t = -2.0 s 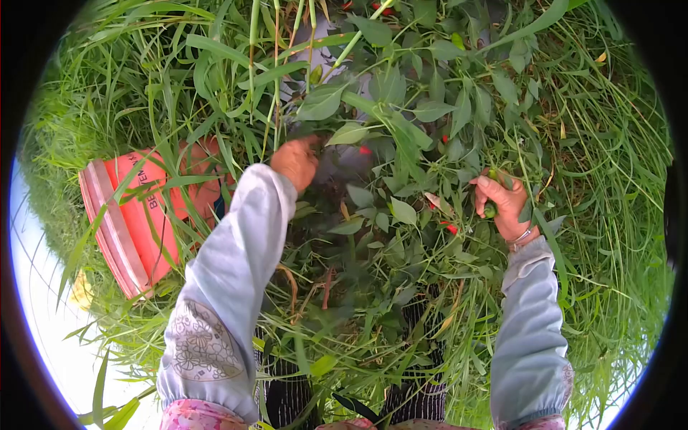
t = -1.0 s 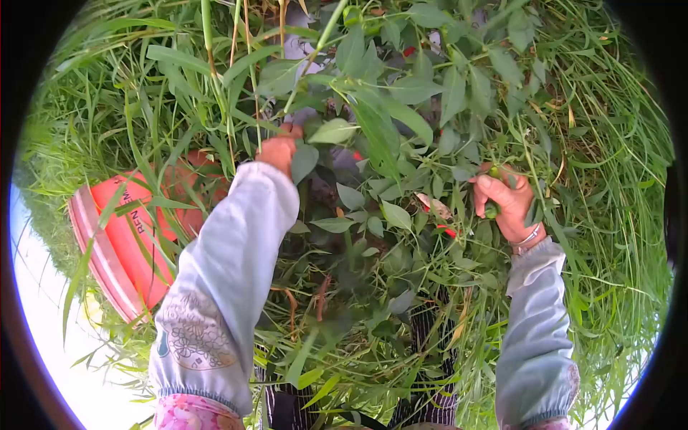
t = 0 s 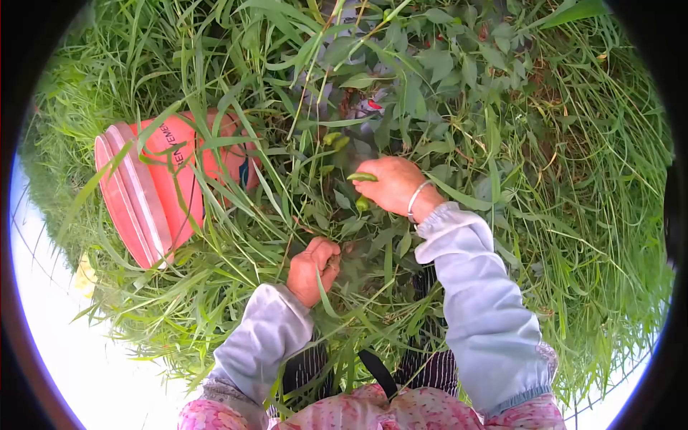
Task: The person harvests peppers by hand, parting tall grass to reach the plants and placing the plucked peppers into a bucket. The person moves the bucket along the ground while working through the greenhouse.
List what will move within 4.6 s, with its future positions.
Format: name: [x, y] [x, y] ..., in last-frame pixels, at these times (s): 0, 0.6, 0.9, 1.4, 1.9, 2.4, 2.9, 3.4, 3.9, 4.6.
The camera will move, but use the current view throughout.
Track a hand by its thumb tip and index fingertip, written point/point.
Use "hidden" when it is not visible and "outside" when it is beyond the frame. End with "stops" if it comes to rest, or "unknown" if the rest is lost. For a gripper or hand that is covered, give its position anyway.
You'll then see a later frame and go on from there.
handful of green peppers: [364, 177] [367, 213] [365, 237] [369, 271] [340, 199] [351, 210] [361, 220] [355, 229] [371, 203] [333, 252]
pale green pepper: [331, 138] [331, 138] [331, 138] [331, 138] [331, 138] [331, 138] [331, 138] [331, 138] [317, 155] [305, 176]
left hand: [333, 260]/[333, 251] [330, 249]/[328, 242] [328, 249]/[331, 230] [347, 270]/[354, 257] [342, 269]/[345, 257] [354, 273]/[358, 255] [334, 193]/[323, 191] [326, 194]/[330, 195] [324, 224]/[325, 219] [323, 231]/[322, 229]
right hand: [361, 189]/[360, 178] [368, 225]/[366, 213] [359, 255]/[360, 246] [367, 290]/[366, 265] [329, 207]/[346, 193] [355, 215]/[355, 205] [358, 227]/[356, 215] [357, 225]/[348, 211] [350, 204]/[355, 194] [329, 245]/[323, 241]

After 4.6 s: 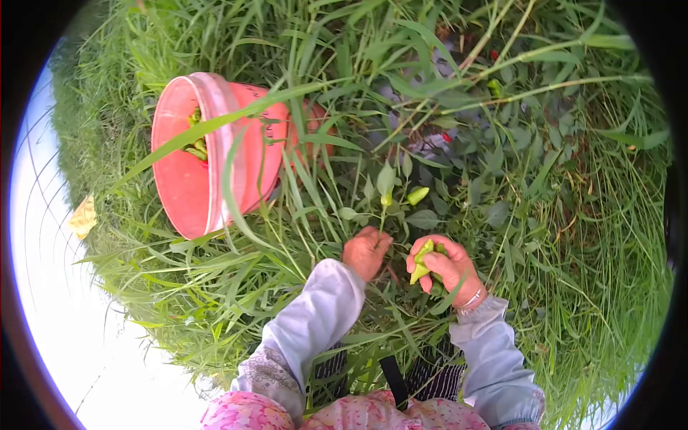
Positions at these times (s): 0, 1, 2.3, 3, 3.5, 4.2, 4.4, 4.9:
pale green pepper: [417, 195] [404, 186] [425, 259] [170, 192] hidden hidden hidden hidden
left hand: [389, 242]/[386, 240] [389, 250]/[390, 241] [388, 262]/[391, 255] [383, 261]/[384, 252] [372, 239]/[381, 228] [353, 182]/[353, 183] [350, 188]/[348, 181] [196, 172]/[179, 143]
right hand: [425, 255]/[414, 251] [418, 189]/[420, 179] [416, 273]/[420, 259] [185, 231]/[194, 187] [393, 221]/[387, 197] [378, 184]/[378, 176] [346, 163]/[350, 164] [347, 166]/[351, 170]

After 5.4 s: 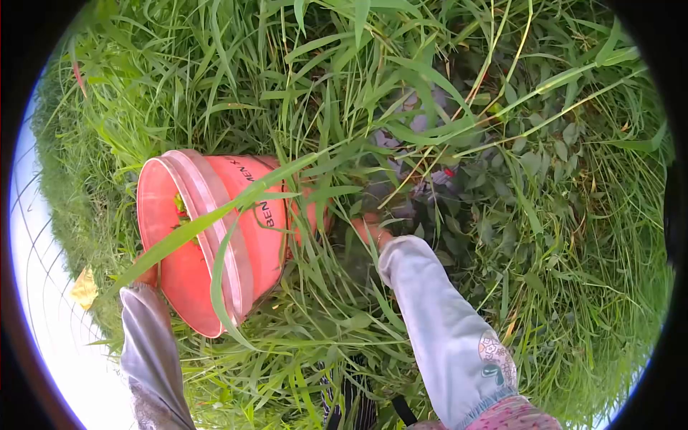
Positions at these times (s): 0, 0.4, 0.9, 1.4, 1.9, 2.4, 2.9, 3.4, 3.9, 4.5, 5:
pink plastic bucket: [226, 234] [219, 265] [221, 270] [208, 268] stops
small red pepper: hidden hidden hidden hidden hidden hidden hidden hidden [377, 221] [352, 179] [320, 129]
left hand: [156, 250]/[153, 243] [183, 318]/[183, 311] [198, 328]/[201, 326] [247, 307]/[248, 290] [467, 242]/[467, 226] [292, 173]/[301, 145] [273, 179]/[287, 164] [223, 201]/[231, 196] [273, 198]/[287, 178] [354, 244]/[354, 239] [336, 134]/[333, 138]
right hand: [350, 216]/[353, 218] [390, 238]/[383, 231] [411, 266]/[406, 242] [420, 281]/[406, 269] [412, 273]/[409, 258] [431, 253]/[419, 250] [358, 223]/[352, 214] [329, 219]/[326, 215] [359, 249]/[356, 236] [355, 266]/[349, 256] [364, 281]/[356, 269]

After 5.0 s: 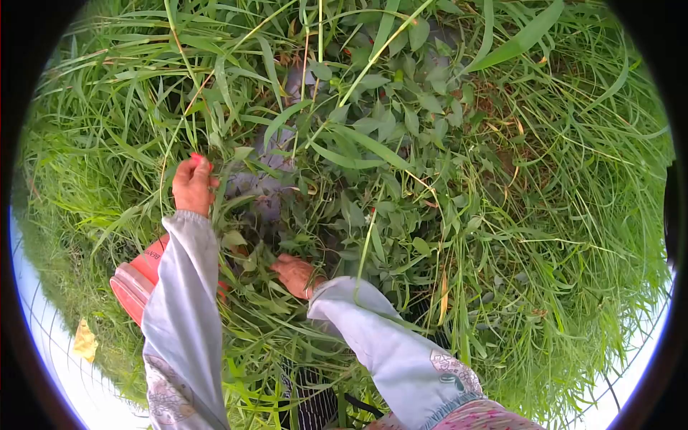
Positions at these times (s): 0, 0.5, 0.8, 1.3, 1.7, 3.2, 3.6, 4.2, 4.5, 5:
small red pepper: [197, 159] [369, 318] [463, 338] [576, 343] [587, 322] [605, 353] [597, 343] [584, 331] hidden hidden
left hand: [206, 160]/[207, 164] [381, 338]/[373, 321] [509, 387]/[524, 360] [580, 365]/[574, 358] [594, 353]/[591, 340] unknown
right hand: [281, 277]/[272, 267] [415, 323]/[403, 305] [536, 372]/[523, 354] [607, 339]/[597, 336] [621, 318]/[611, 322] unknown

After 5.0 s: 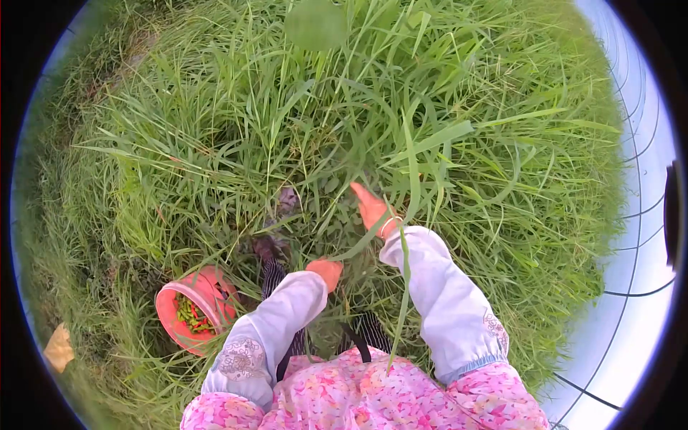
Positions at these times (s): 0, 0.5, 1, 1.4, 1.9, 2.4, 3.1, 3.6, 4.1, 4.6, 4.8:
left hand: [332, 275]/[332, 271] [333, 174]/[349, 159] [206, 162]/[209, 145] [199, 166]/[204, 154] [235, 161]/[241, 148] [293, 261]/[298, 258] [299, 225]/[299, 223] [322, 222]/[330, 208] [323, 233]/[326, 222] [326, 242]/[327, 236] [319, 248]/[320, 242]
right hand: [363, 206]/[356, 185] [409, 147]/[415, 130] [421, 185]/[424, 178] [339, 192]/[337, 188] [323, 212]/[324, 207] [321, 203]/[319, 197] [337, 205]/[334, 206] [331, 214]/[330, 214] [334, 219]/[333, 218] [333, 226]/[332, 226] [326, 232]/[327, 227]

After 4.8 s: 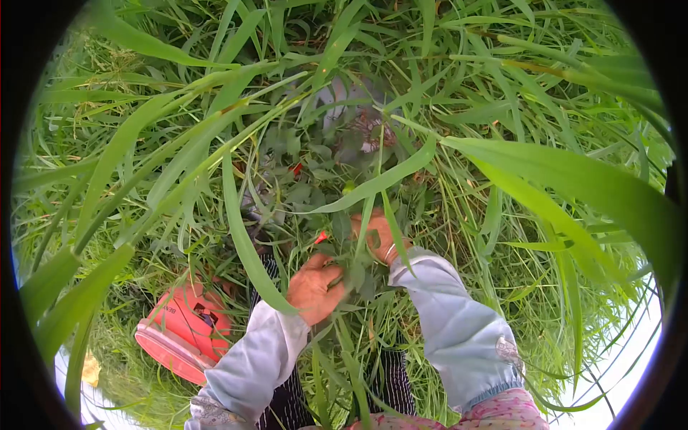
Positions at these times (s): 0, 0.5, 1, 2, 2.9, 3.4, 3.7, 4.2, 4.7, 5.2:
handful of green peppers: hidden hidden [345, 254] [302, 260] [309, 283] [312, 293] [287, 313] [296, 289] [304, 269] [310, 254]
left hand: [345, 286]/[346, 270] [299, 220]/[303, 213] [335, 255]/[338, 239] [317, 266]/[314, 257] [317, 263]/[318, 259] [326, 299]/[323, 282] [293, 316]/[293, 290] [254, 295]/[250, 288] [265, 265]/[258, 254] [312, 250]/[312, 243]
right hand: [355, 234]/[355, 223] [348, 245]/[342, 239] [363, 238]/[351, 226] [325, 203]/[333, 198] [330, 231]/[323, 211] [337, 248]/[326, 236] [347, 253]/[335, 249] [349, 251]/[337, 243] stops

